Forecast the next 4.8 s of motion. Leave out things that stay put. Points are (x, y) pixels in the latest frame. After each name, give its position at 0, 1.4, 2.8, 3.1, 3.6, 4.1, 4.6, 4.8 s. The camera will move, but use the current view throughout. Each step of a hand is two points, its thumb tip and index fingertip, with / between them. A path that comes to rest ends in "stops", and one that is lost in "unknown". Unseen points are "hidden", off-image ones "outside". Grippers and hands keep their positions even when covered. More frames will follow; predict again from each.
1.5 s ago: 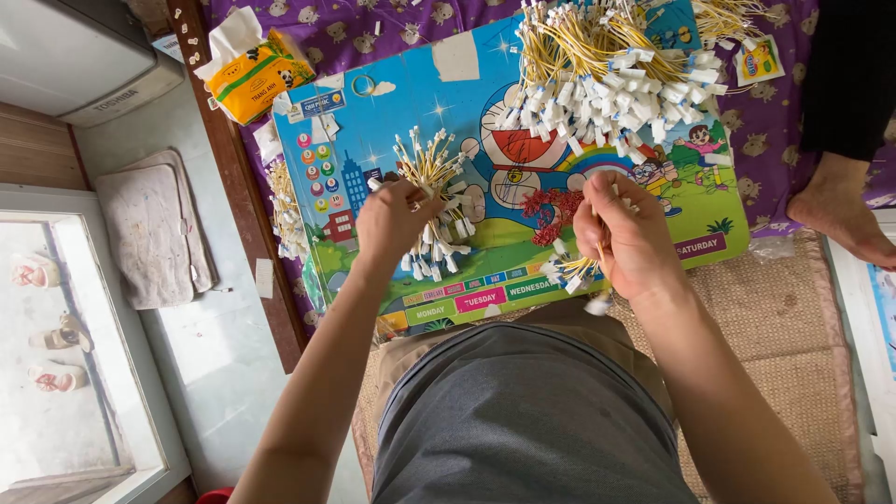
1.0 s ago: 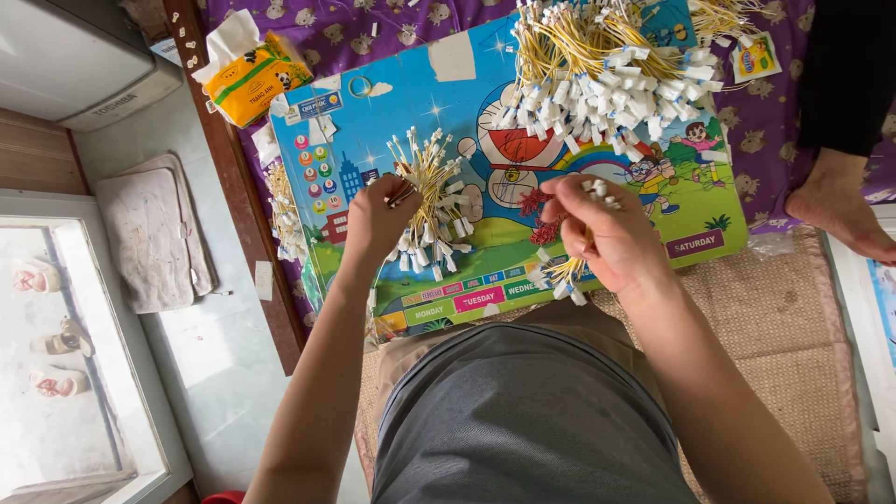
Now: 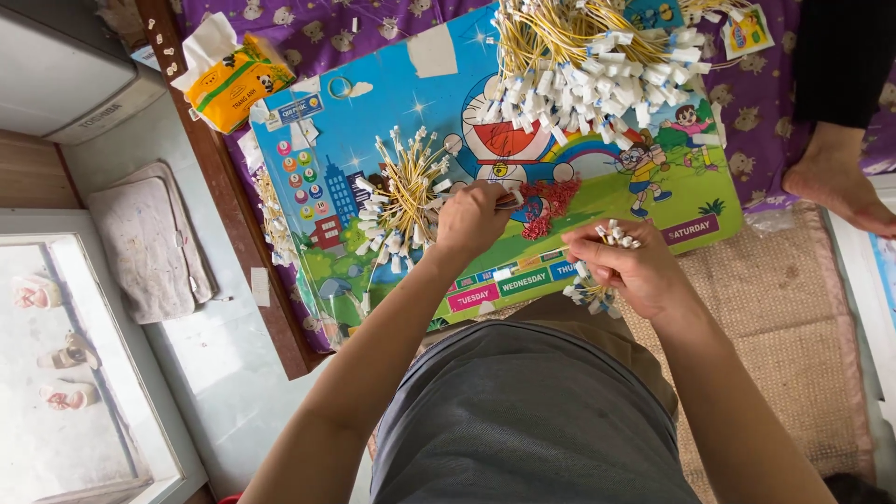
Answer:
bundle of yellow wires with white connectors: (602, 269) (557, 260) (573, 240) (564, 228) (591, 263) (596, 258) (554, 262) (547, 268)
white plug with short multicolored wires: (510, 199) (495, 217) (393, 202) (455, 213) (490, 192) (515, 178) (498, 209) (499, 217)
single yellow wire with white connector: hidden hidden hidden (437, 262) (516, 256) (525, 249) hidden hidden
left hand: (509, 213)/(507, 203) (501, 229)/(505, 214) (413, 205)/(404, 202) (473, 235)/(465, 234) (515, 231)/(510, 241) (498, 187)/(505, 181) (503, 219)/(503, 205) (504, 222)/(509, 209)
right hand: (575, 248)/(571, 235) (523, 218)/(518, 220) (563, 176)/(563, 183) (544, 174)/(537, 200) (557, 233)/(550, 229) (571, 219)/(569, 217) (525, 216)/(515, 216) (525, 212)/(510, 215)

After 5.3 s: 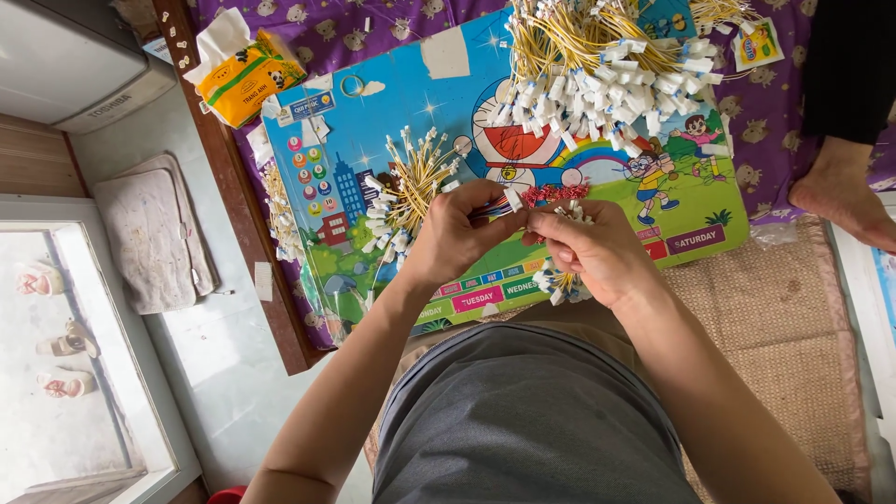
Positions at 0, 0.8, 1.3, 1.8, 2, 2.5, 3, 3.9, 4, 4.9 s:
bundle of yellow wires with white connectors: (566, 256) (565, 268) (557, 268) (560, 256) (556, 264) (589, 247) (583, 242) (605, 269) (602, 270) (580, 272)
white plug with short multicolored wires: (504, 203) (509, 237) (500, 237) (511, 236) (501, 230) hidden hidden (524, 207) (526, 209) (524, 220)
left hand: (516, 218)/(512, 211) (507, 229)/(519, 218) (510, 232)/(517, 219) (517, 236)/(525, 214) (505, 241)/(507, 218) (435, 203)/(415, 213) (444, 208)/(436, 221) (518, 217)/(512, 208) (520, 222)/(516, 212) (536, 232)/(528, 222)
right hand: (535, 223)/(525, 221) (533, 228)/(522, 227) (531, 229)/(518, 231) (519, 224)/(507, 224) (528, 229)/(519, 231) (594, 172)/(583, 204) (560, 183)/(549, 180) (574, 239)/(570, 233) (568, 236)/(565, 237) (547, 228)/(542, 229)

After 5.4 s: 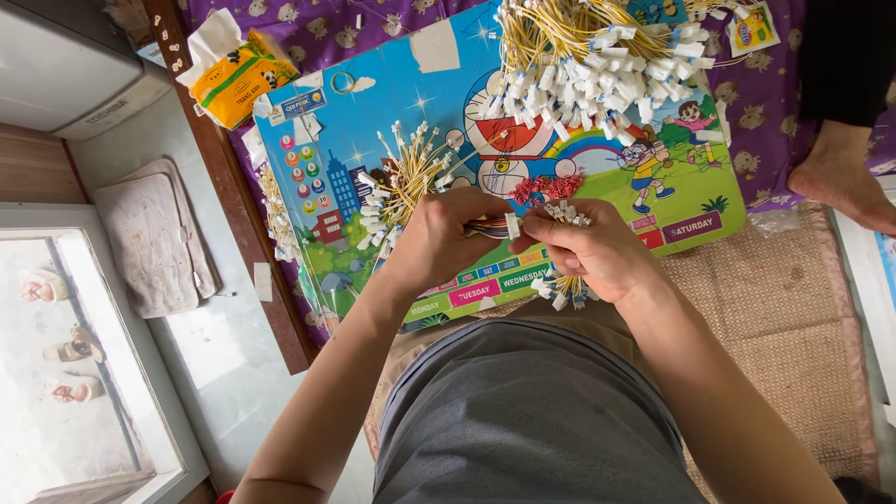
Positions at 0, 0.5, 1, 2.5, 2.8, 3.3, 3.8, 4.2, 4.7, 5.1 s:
bundle of yellow wires with white connectors: (566, 259) (570, 252) (567, 255) (613, 246) (594, 249) (558, 258) (562, 244) (561, 247) (559, 239) (567, 243)
white plug with short multicolored wires: (503, 225) (482, 217) (516, 234) (518, 190) (502, 193) (518, 193) (504, 198) (502, 201) (494, 208) (495, 212)
single yellow wire with white connector: hidden hidden hidden (555, 228) (533, 234) hidden hidden hidden hidden hidden
left hand: (501, 230)/(510, 213) (500, 233)/(516, 220) (525, 231)/(534, 211) (497, 193)/(502, 190) (506, 201)/(499, 194) (524, 202)/(520, 196) (513, 204)/(512, 191) (504, 201)/(511, 187) (502, 208)/(511, 193) (510, 237)/(520, 194)
right hand: (525, 226)/(520, 226) (528, 228)/(520, 223) (531, 226)/(524, 228) (596, 213)/(600, 211) (561, 211)/(562, 213) (536, 208)/(527, 208) (535, 200)/(521, 199) (529, 200)/(516, 215) (522, 209)/(514, 211) (529, 208)/(519, 203)

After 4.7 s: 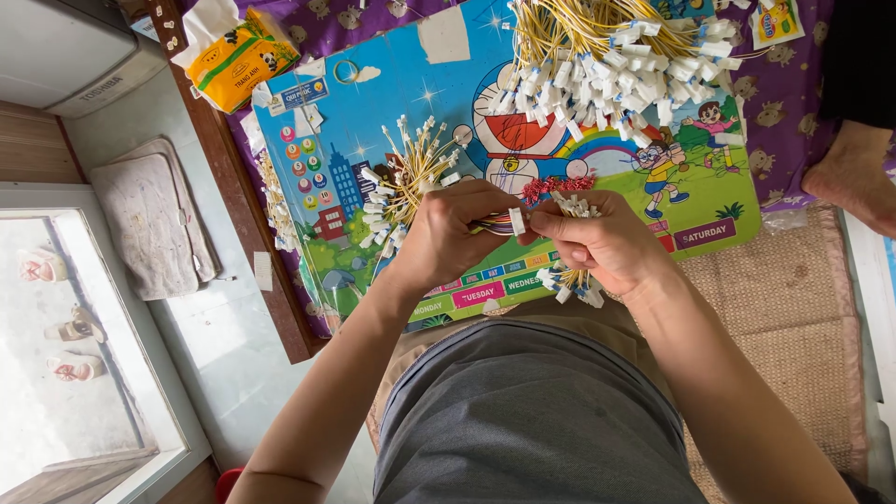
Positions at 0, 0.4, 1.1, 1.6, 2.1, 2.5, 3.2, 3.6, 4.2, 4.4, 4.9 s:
bundle of yellow wires with white connectors: (574, 255) (583, 262) (579, 262) (609, 256) (589, 257) (583, 260) (600, 276) (570, 283) (584, 283) (583, 284) (592, 279)
white plug with short multicolored wires: (507, 223) (510, 230) hidden hidden (401, 194) (499, 236) (529, 206) (531, 221) (522, 232) (521, 243) (523, 254)
single yellow wire with white connector: hidden hidden hidden hidden hidden (482, 282) (531, 262) hidden hidden hidden hidden
left hand: (516, 223)/(526, 208) (525, 260)/(536, 210) (469, 203)/(454, 183) (428, 206)/(410, 216) (416, 202)/(410, 196) (506, 248)/(500, 247) (516, 211)/(518, 203) (530, 231)/(536, 218) (530, 248)/(536, 227) (529, 244)/(541, 228) (537, 267)/(554, 244)
right hand: (536, 222)/(527, 223) (544, 223)/(533, 217) (561, 213)/(565, 226) (605, 189)/(596, 198) (558, 202)/(547, 201) (550, 223)/(543, 218) (565, 238)/(566, 238) (550, 233)/(541, 232) (557, 242)/(544, 220) (549, 243)/(535, 246) (552, 244)/(545, 251)

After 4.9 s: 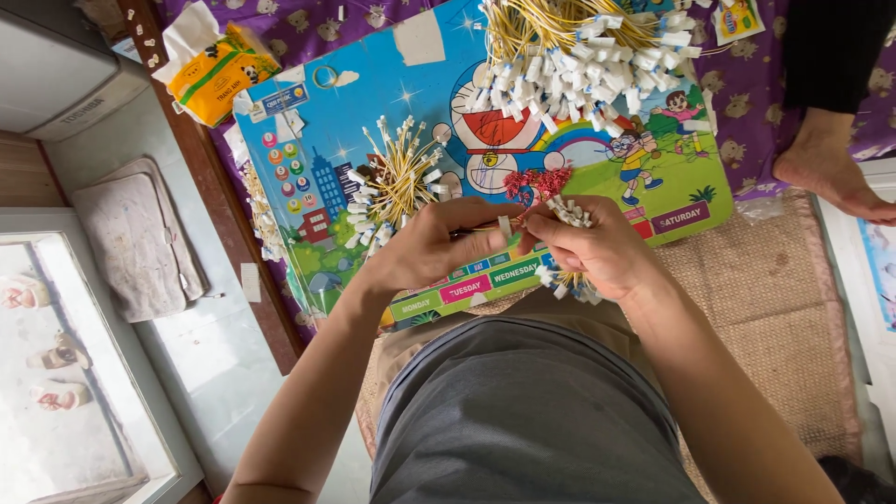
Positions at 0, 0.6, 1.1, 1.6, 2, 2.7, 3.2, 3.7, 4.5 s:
bundle of yellow wires with white connectors: (568, 252) (556, 246) (569, 237) (561, 237) (545, 237) (577, 255) (557, 258) (559, 252) (562, 252)
white plug with short multicolored wires: (498, 227) (503, 239) (432, 216) (389, 201) (480, 237) (502, 189) (506, 201) (512, 207) (505, 236)
single yellow wire with white connector: hidden hidden hidden hidden (483, 260) (518, 249) (494, 251) hidden hidden
left hand: (511, 237)/(528, 217) (509, 240)/(522, 216) (412, 211)/(399, 211) (406, 203)/(396, 205) (486, 248)/(478, 252) (507, 203)/(500, 196) (516, 216)/(511, 209) (516, 216)/(516, 207) (505, 217)/(515, 213)
right hand: (528, 221)/(522, 228) (519, 230)/(516, 236) (556, 179)/(547, 202) (551, 169)/(559, 198) (510, 216)/(507, 216) (547, 217)/(542, 217) (530, 214)/(520, 215) (527, 216)/(521, 221) (529, 216)/(522, 227)

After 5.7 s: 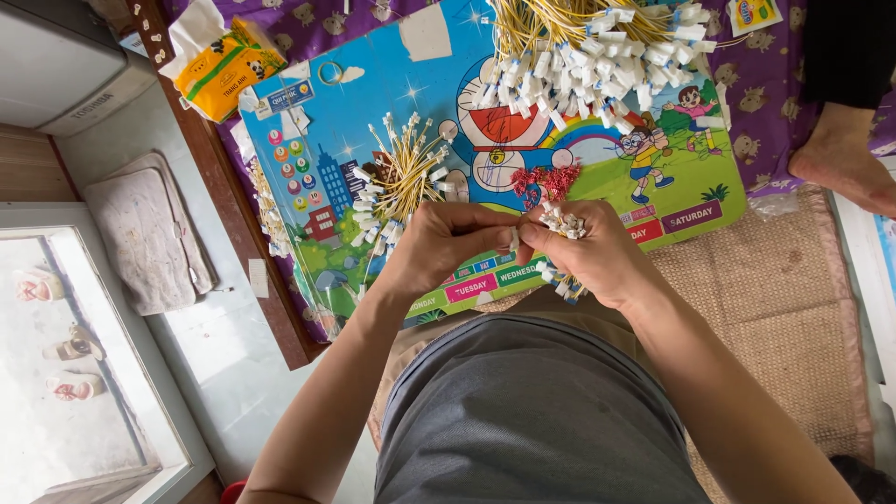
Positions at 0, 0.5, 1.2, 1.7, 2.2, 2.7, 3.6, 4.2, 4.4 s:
bundle of yellow wires with white connectors: (563, 252) (543, 246) (568, 226) (568, 225) (685, 159) (675, 173) stops
white plug with short multicolored wires: (511, 239) (519, 240) (545, 235) hidden hidden hidden hidden (488, 213) (501, 212)
pile of small red pieces: (545, 185) (545, 185) (545, 185) (545, 185) (533, 183) (494, 187) (506, 179) (512, 175) (512, 175)
left hand: (520, 241)/(528, 222) (526, 249)/(525, 261) (549, 255)/(531, 259) (568, 227)/(559, 252) (602, 232)/(637, 199) (505, 209)/(528, 172) (412, 204)/(408, 196) (490, 220)/(489, 211) (490, 216)/(493, 214)
right hand: (518, 229)/(510, 237) (531, 185)/(518, 202) (590, 143)/(557, 180) (561, 187)/(549, 189) (657, 146)/(674, 137) (643, 146)/(673, 115) (479, 177)/(472, 157) (511, 233)/(514, 239) (515, 234)/(516, 237)

